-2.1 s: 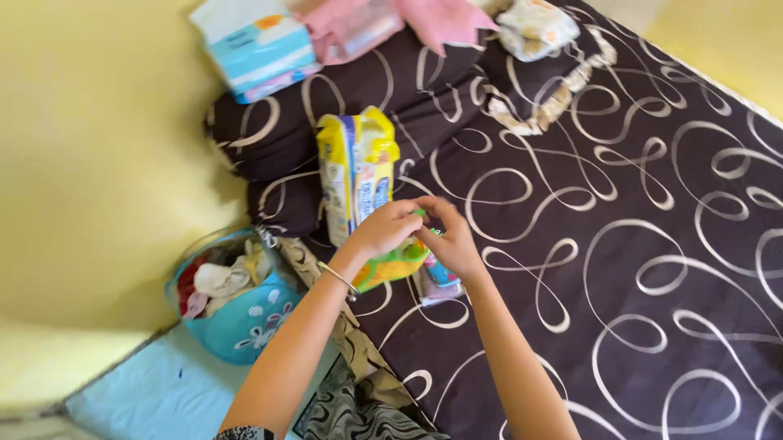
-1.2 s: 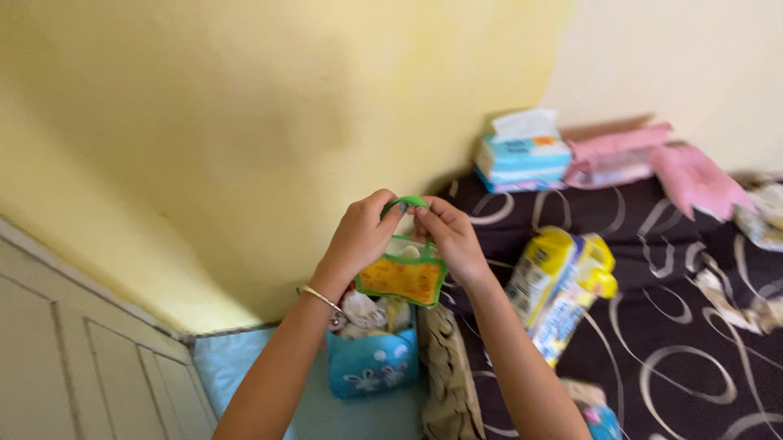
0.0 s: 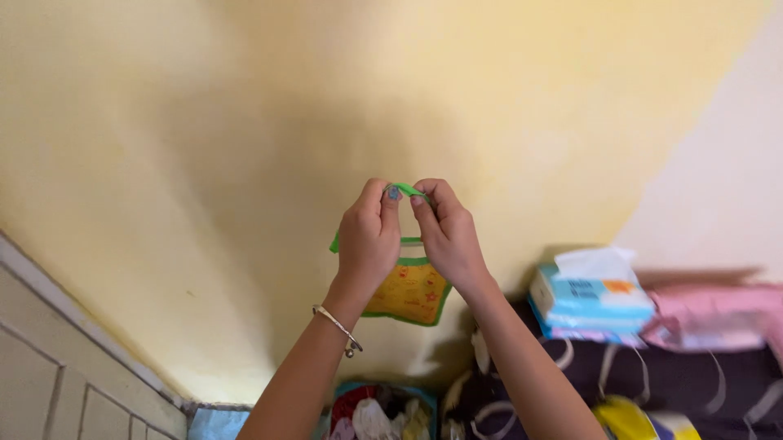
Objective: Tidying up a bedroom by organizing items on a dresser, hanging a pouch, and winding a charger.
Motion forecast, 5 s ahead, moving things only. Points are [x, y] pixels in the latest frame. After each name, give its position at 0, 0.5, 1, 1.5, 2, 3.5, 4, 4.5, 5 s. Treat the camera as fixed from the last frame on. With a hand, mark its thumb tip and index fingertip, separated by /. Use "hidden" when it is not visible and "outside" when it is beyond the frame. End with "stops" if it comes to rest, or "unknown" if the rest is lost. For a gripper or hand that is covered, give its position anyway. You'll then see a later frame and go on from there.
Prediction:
yellow pouch with green trim: [405, 286] [311, 200] outside outside outside hidden hidden hidden hidden
left hand: [392, 191]/[392, 196] [262, 46]/[260, 61] unknown
right hand: [416, 199]/[412, 198] [303, 49]/[303, 49] unknown

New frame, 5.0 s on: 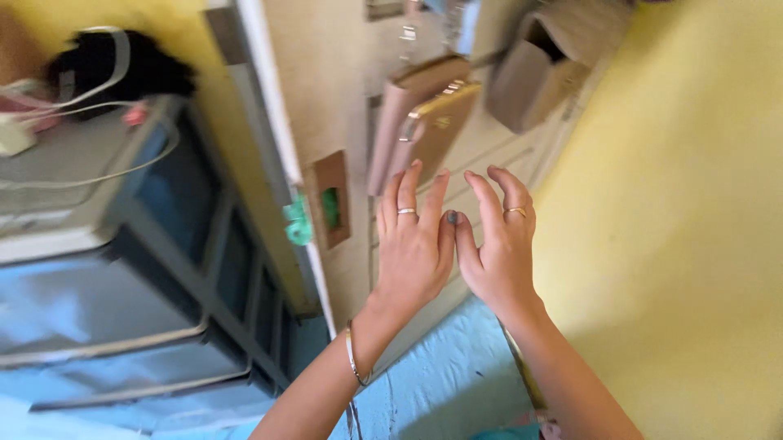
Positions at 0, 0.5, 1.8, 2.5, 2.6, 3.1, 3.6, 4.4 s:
square white charger with adapter and cable: [12, 134] [12, 134] [12, 134] [12, 134] [12, 134] [12, 134] [12, 134] outside
left hand: [448, 217]/[442, 171] [362, 210]/[344, 169] [72, 72]/[26, 22] [22, 121]/[13, 95] [22, 126]/[20, 109] outside outside outside
right hand: [462, 215]/[472, 174] [375, 200]/[363, 167] [107, 72]/[89, 53] [64, 39]/[60, 14] [58, 33]/[63, 14] [57, 64]/[59, 61] outside [4, 87]/outside

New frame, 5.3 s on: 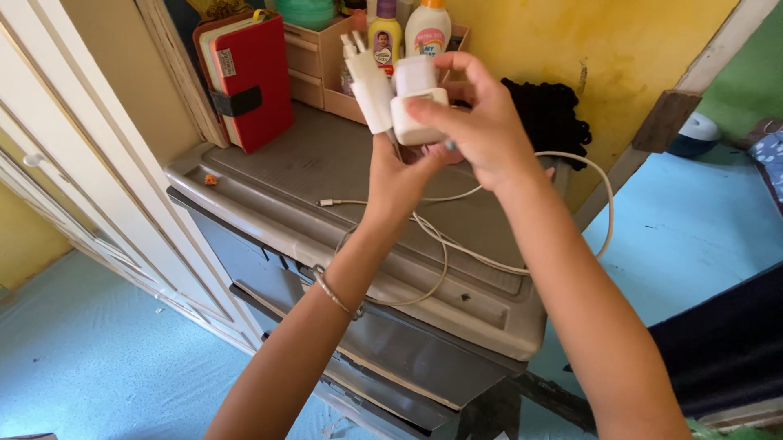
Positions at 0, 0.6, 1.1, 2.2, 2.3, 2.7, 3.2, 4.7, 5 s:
slim white charger with cable: [371, 89] [361, 81] [202, 90] outside outside outside hidden [365, 347] [397, 290]
square white charger with adapter and cable: [418, 108] [386, 109] [247, 87] outside outside outside hidden [356, 334] [373, 311]
small pink pointed tool: [544, 176] [544, 176] [544, 176] [544, 176] [544, 176] [544, 176] [544, 176] [517, 169] [509, 174]
left hand: [444, 146]/[412, 112] [417, 134]/[410, 120] [284, 99]/[289, 101] outside outside [61, 339]/[59, 327] [239, 388]/[256, 361] [376, 243]/[393, 239] [396, 207]/[410, 196]
right hand: [414, 108]/[431, 64] [423, 169]/[435, 88] [433, 210]/[425, 219] [176, 306]/[191, 329] [174, 304]/[189, 329] [174, 375]/[182, 396] [282, 422]/outside [511, 171]/[513, 159] [491, 179]/[500, 168]

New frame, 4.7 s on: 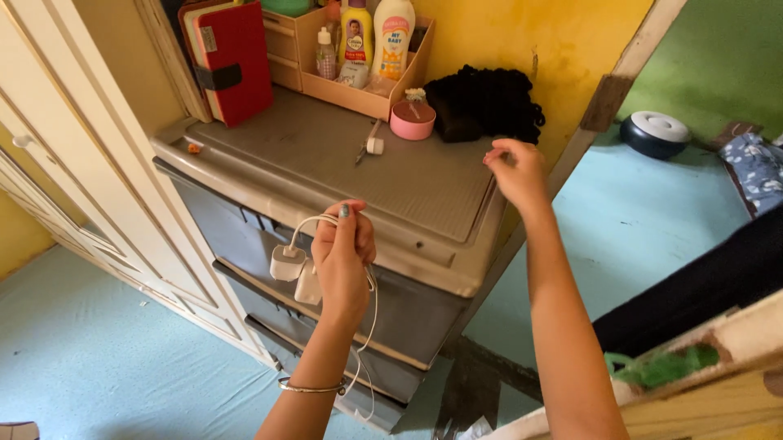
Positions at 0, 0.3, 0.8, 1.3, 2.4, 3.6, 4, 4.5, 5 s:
slim white charger with cable: [288, 263] [306, 244] [268, 229] [244, 212] [253, 194] [303, 120] [301, 104] [305, 91] [297, 73]
square white charger with adapter and cable: [310, 284] [327, 273] [280, 253] [268, 244] [266, 215] hidden hidden hidden hidden
small pink pointed tool: [494, 154] [487, 159] [422, 177] [409, 164] [400, 59] [429, 37] hidden hidden hidden
small crumpled whitish wad: [415, 94] [415, 94] [415, 94] [415, 94] [415, 94] [415, 94] [415, 94] [415, 94] outside
left hand: [344, 210]/[361, 208] [366, 178]/[381, 169] [348, 168]/[357, 144] [327, 156]/[332, 127] [343, 157]/[336, 131] [381, 83]/[367, 54] [383, 61]/[368, 37] [384, 58]/[372, 31] [371, 52]/[365, 28]
right hand: [489, 157]/[493, 145] [471, 165]/[481, 155] [416, 194]/[417, 184] [425, 174]/[414, 157] [411, 40]/[410, 39] [428, 38]/[430, 42] [428, 40]/[433, 42] [426, 35]/[430, 36] [431, 92]/[441, 91]

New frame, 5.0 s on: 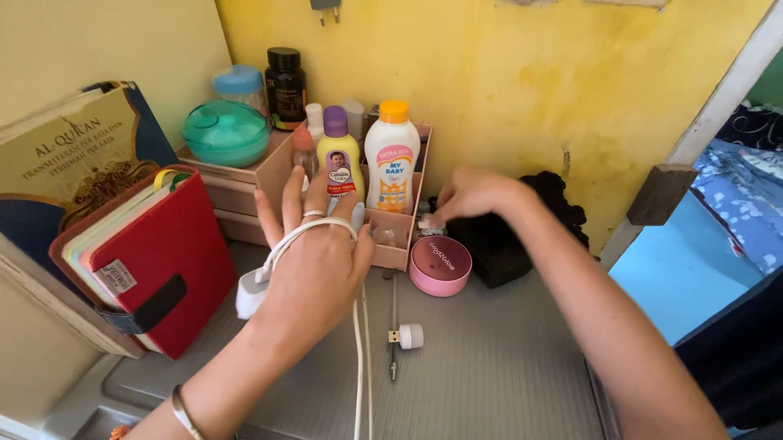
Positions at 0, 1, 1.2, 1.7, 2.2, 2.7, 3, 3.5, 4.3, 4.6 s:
slim white charger with cable: [252, 291] [271, 288] [273, 288] [263, 290] [260, 286] [290, 281] [295, 300] [234, 300] [321, 338] [316, 336]
small crumpled whitish wad: [431, 224] [443, 133] [417, 118] [440, 188] [465, 204] stops
black fringed cloth: [548, 210] [548, 210] [548, 210] [548, 210] [503, 212] [500, 157] [403, 210] [361, 213] [448, 297] [432, 305]
round pink tin: [440, 265] [440, 265] [440, 265] [440, 265] [440, 265] [440, 265] [441, 264] [442, 261] [445, 192] [425, 194]
left hand: [365, 231]/[349, 194] [376, 227]/[357, 193] [378, 226]/[358, 195] [371, 230]/[351, 197] [366, 229]/[352, 196] [376, 226]/[375, 178] [445, 270]/[385, 179] [372, 229]/[325, 219] [432, 313]/[428, 281] [418, 297]/[414, 274]
right hand: [437, 224]/[446, 214] [474, 123]/[458, 113] [456, 119]/[442, 102] [446, 187]/[444, 171] [499, 205]/[492, 174] [530, 122]/[531, 108] [441, 170]/[432, 166] [443, 280]/[440, 234] [442, 198]/[441, 165] [417, 199]/[422, 172]

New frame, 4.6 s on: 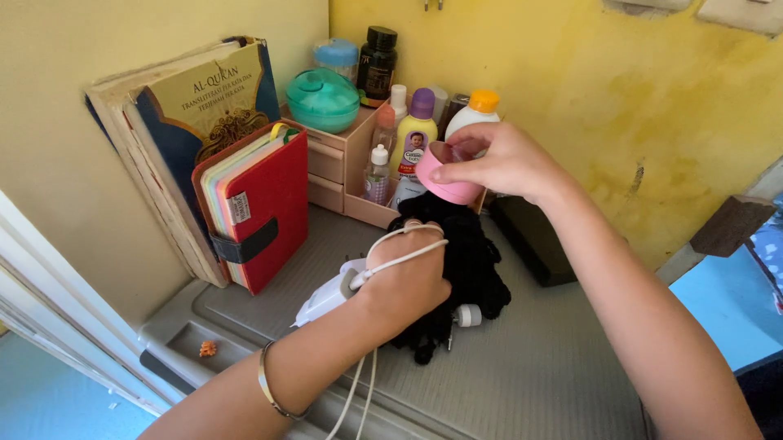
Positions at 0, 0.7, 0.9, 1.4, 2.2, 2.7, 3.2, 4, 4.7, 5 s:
slim white charger with cable: [325, 298] [268, 262] [262, 263] [268, 269] [251, 266] [252, 269] [253, 270] [256, 267] [250, 269] [249, 269]
black fringed cloth: [458, 269] [412, 161] [402, 166] [396, 205] [370, 202] [366, 205] [370, 209] stops
round pink tin: [449, 172] [478, 259] [479, 276] [476, 274] stops
small white USB lamp: [467, 315] [467, 315] [467, 315] [449, 304] [410, 193] [431, 217] [422, 217] [431, 216] stops
left hand: [429, 273]/[428, 250] [386, 199]/[352, 161] [379, 203]/[344, 164] [366, 222]/[352, 194] [345, 217]/[328, 195] [348, 220]/[333, 199] [352, 221]/[336, 201] [352, 220]/[339, 201] [349, 223]/[335, 204] [348, 224]/[335, 205]
right hand: [441, 176]/[446, 152] [470, 278]/[466, 233] [475, 297]/[469, 250] [456, 326]/[433, 303] [409, 209]/[413, 189] [437, 220]/[438, 205] [427, 225]/[424, 209] [440, 214]/[444, 210] [457, 227]/[453, 220] [451, 221]/[453, 213]

